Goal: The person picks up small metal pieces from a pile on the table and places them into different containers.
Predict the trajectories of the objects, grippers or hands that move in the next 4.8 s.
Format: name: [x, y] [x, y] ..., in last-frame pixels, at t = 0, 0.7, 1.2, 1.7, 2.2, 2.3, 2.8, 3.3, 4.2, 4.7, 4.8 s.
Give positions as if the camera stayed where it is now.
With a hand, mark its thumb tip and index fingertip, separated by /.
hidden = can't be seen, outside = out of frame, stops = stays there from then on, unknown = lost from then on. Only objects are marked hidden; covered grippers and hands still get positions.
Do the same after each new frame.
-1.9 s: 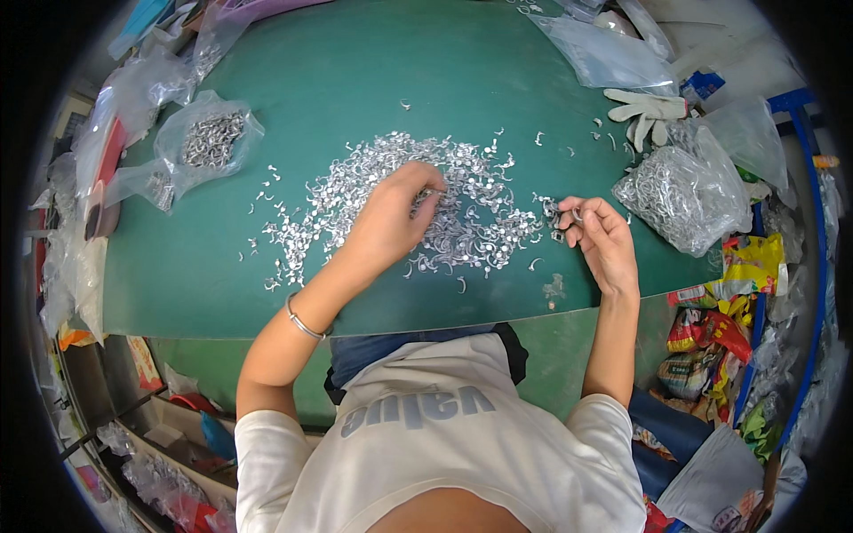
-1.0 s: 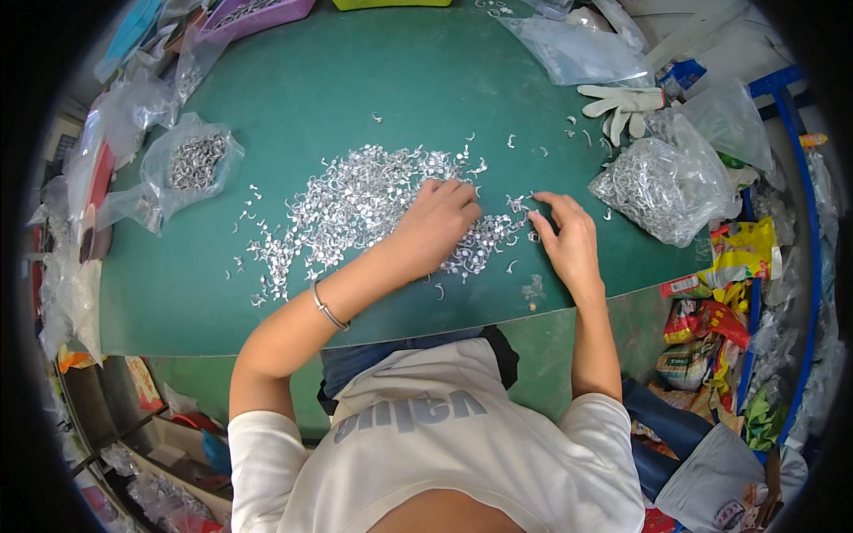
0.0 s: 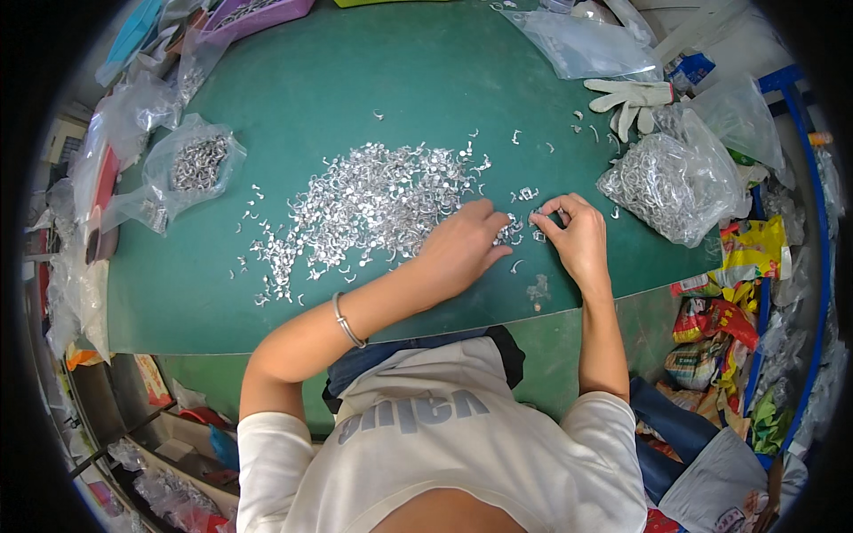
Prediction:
handful of curved silver metal pieces: hidden hidden [452, 226] [447, 227] [443, 229] [431, 229] [437, 226] hidden hidden hidden hidden
small bunch of silver metal pieces: [561, 217] [563, 211] [545, 207] [560, 203] [550, 239] [541, 247] [514, 240] [512, 234] [499, 245] [500, 233] [501, 230]
left hand: [505, 248]/[506, 221] [504, 240]/[502, 230] [458, 198]/[461, 210] [488, 246]/[484, 235] [445, 203]/[450, 213] [428, 201]/[434, 211] [457, 225]/[464, 221] [441, 242]/[437, 225] [422, 269]/[422, 251] [436, 263]/[439, 246] [432, 262]/[434, 245]
right hand: [539, 217]/[549, 208] [541, 207]/[543, 206] [523, 213]/[521, 200] [551, 204]/[536, 193] [530, 248]/[532, 230] [517, 249]/[519, 233] [496, 237]/[501, 234] [487, 248]/[486, 231] [478, 245]/[480, 235] [467, 258]/[474, 247] [469, 260]/[474, 248]

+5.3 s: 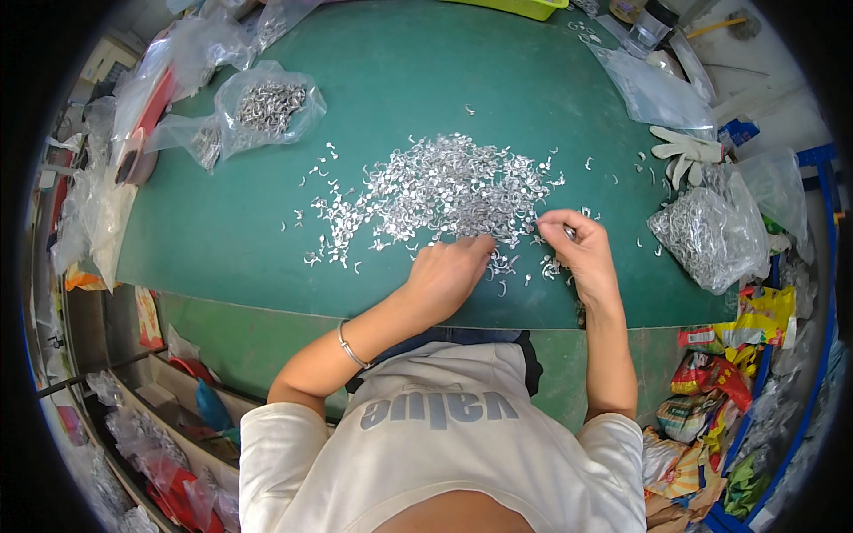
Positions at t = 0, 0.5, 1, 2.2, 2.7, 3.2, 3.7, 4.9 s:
handful of curved silver metal pieces: hidden hidden hidden [456, 196] [469, 216] [471, 217] [457, 197] [469, 208]
small bunch of silver metal pieces: [569, 232] [553, 222] [556, 196] hidden [547, 235] [548, 238] [548, 241] hidden
left hand: [485, 256]/[488, 248] [494, 224]/[497, 218] [501, 217]/[499, 211] [469, 170]/[485, 183] [485, 230]/[481, 219] [480, 232]/[473, 223] [474, 176]/[480, 189] [485, 188]/[502, 194]
right hand: [543, 224]/[541, 221] [550, 218]/[551, 220] [538, 197]/[543, 188] [509, 201]/[499, 190] [529, 233]/[532, 227] [548, 221]/[547, 223] [530, 240]/[542, 235] [549, 208]/[546, 208]

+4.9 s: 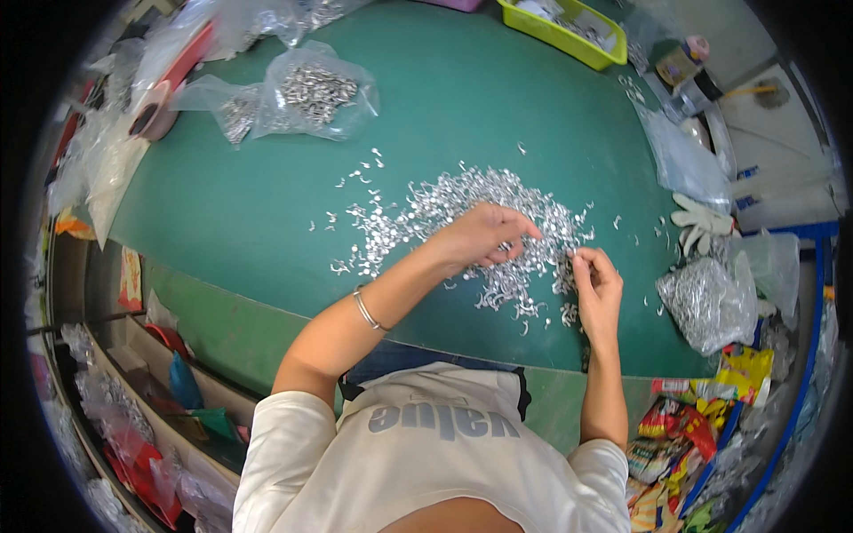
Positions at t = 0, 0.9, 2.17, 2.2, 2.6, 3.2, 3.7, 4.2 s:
small bunch of silver metal pieces: hidden [556, 252] [679, 162] [685, 150] [711, 47] [675, 18] hidden hidden
left hand: [525, 231]/[538, 238] [536, 253]/[532, 252] [527, 233]/[531, 239] [526, 233]/[530, 239] [519, 244]/[525, 246] [520, 242]/[527, 243] [516, 234]/[530, 239] [510, 213]/[541, 211]
right hand: [577, 258]/[573, 257] [545, 253]/[549, 252] [676, 142]/[673, 149] [683, 129]/[680, 136] [701, 34]/[703, 37] [673, 12]/[675, 13] [680, 39]/[674, 33] [612, 217]/[588, 211]

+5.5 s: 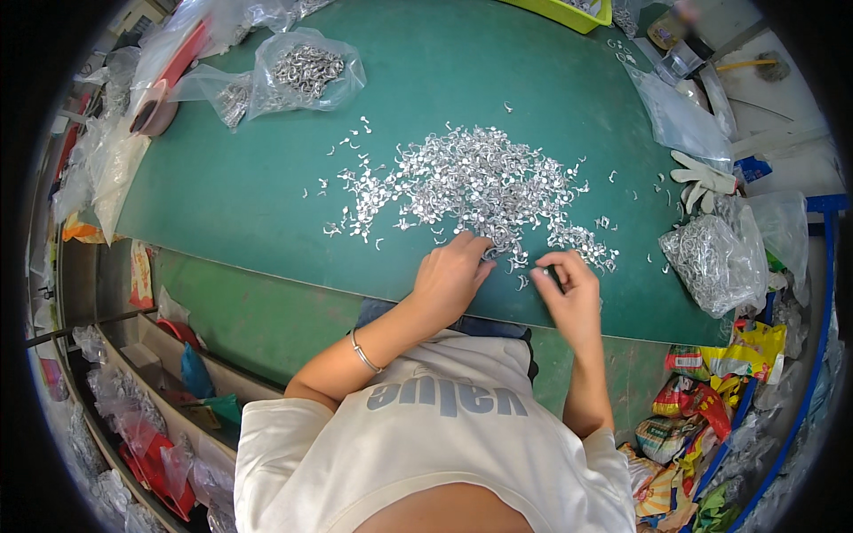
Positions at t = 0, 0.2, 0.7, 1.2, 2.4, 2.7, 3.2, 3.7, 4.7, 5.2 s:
handful of curved silver metal pieces: hidden hidden [473, 253] [444, 260] [460, 232] [453, 232] hidden hidden hidden hidden
left hand: [489, 266]/[488, 248] [487, 261]/[486, 248] [484, 255]/[481, 247] [464, 243]/[475, 242] [486, 208]/[495, 209] [484, 236]/[482, 236] [481, 257]/[477, 243] [481, 241]/[475, 240] [471, 247]/[472, 241] [472, 240]/[470, 241]
right hand: [542, 272]/[544, 265] [525, 277]/[537, 269] [526, 267]/[535, 259] [538, 260]/[548, 259] [547, 241]/[545, 231] [541, 242]/[544, 234] [519, 258]/[521, 240] [506, 247]/[507, 239] [557, 232]/[550, 234] [494, 241]/[502, 232]

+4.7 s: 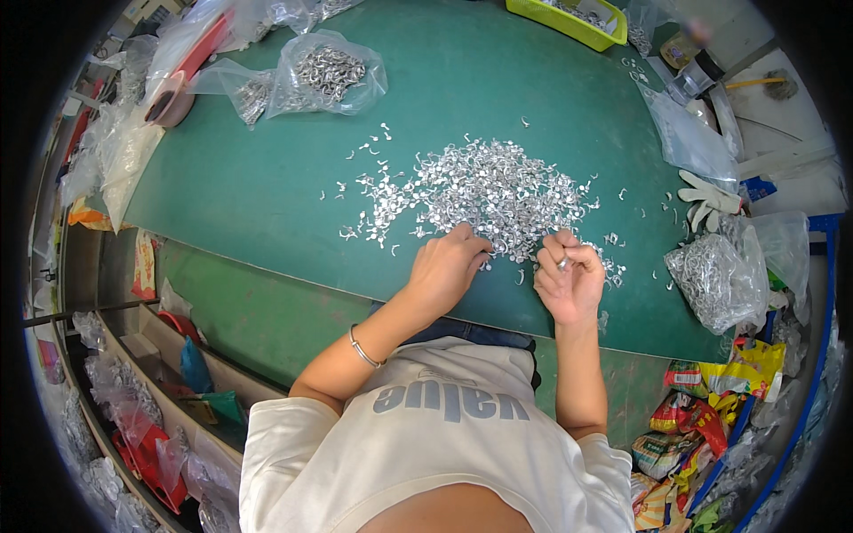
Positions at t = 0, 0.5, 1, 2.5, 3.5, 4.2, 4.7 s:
left hand: [483, 257]/[485, 252] [485, 250]/[484, 251] [470, 226]/[470, 242] [462, 232]/[466, 250] [462, 236]/[479, 234] [458, 236]/[484, 225] [464, 236]/[495, 222]
right hand: [568, 246]/[562, 248] [506, 252]/[514, 244] [549, 232]/[548, 232] [542, 228]/[533, 236] [523, 259]/[532, 254] [538, 251]/[545, 252] [539, 250]/[547, 250]

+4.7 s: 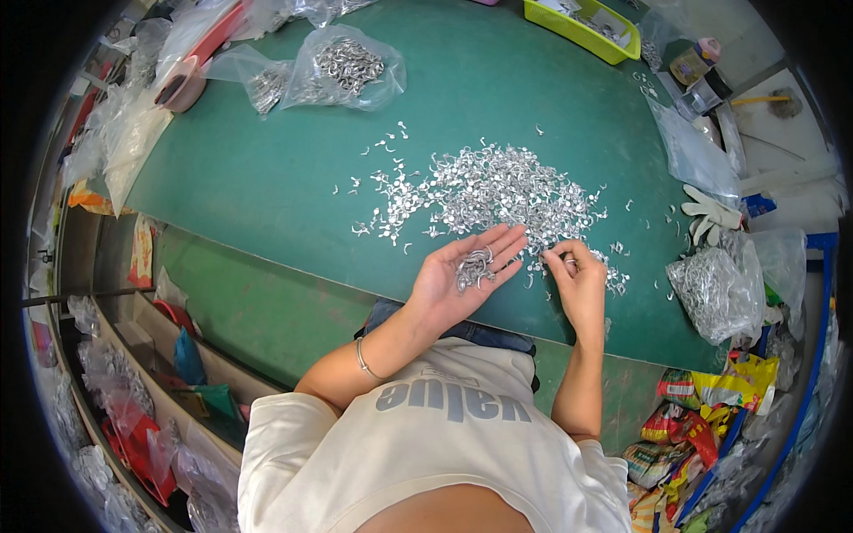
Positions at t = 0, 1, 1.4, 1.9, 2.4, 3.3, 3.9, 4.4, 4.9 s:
handful of curved silver metal pieces: [475, 268] [390, 101] [360, 65] hidden hidden hidden hidden hidden hidden
left hand: [476, 237]/[507, 226] [375, 85]/[387, 78] [359, 41]/[363, 39] [478, 227]/[490, 212] [475, 200]/[487, 184] [533, 271]/[546, 244] [555, 257]/[560, 247] [542, 236]/[538, 223] [567, 248]/[568, 240]
right hand: [547, 255]/[555, 255] [544, 256]/[529, 261] [550, 254]/[548, 252] [554, 246]/[559, 235] [590, 248]/[595, 236] [606, 259]/[608, 246] [637, 269]/[628, 262] [605, 287]/[610, 286] [620, 278]/[618, 272]

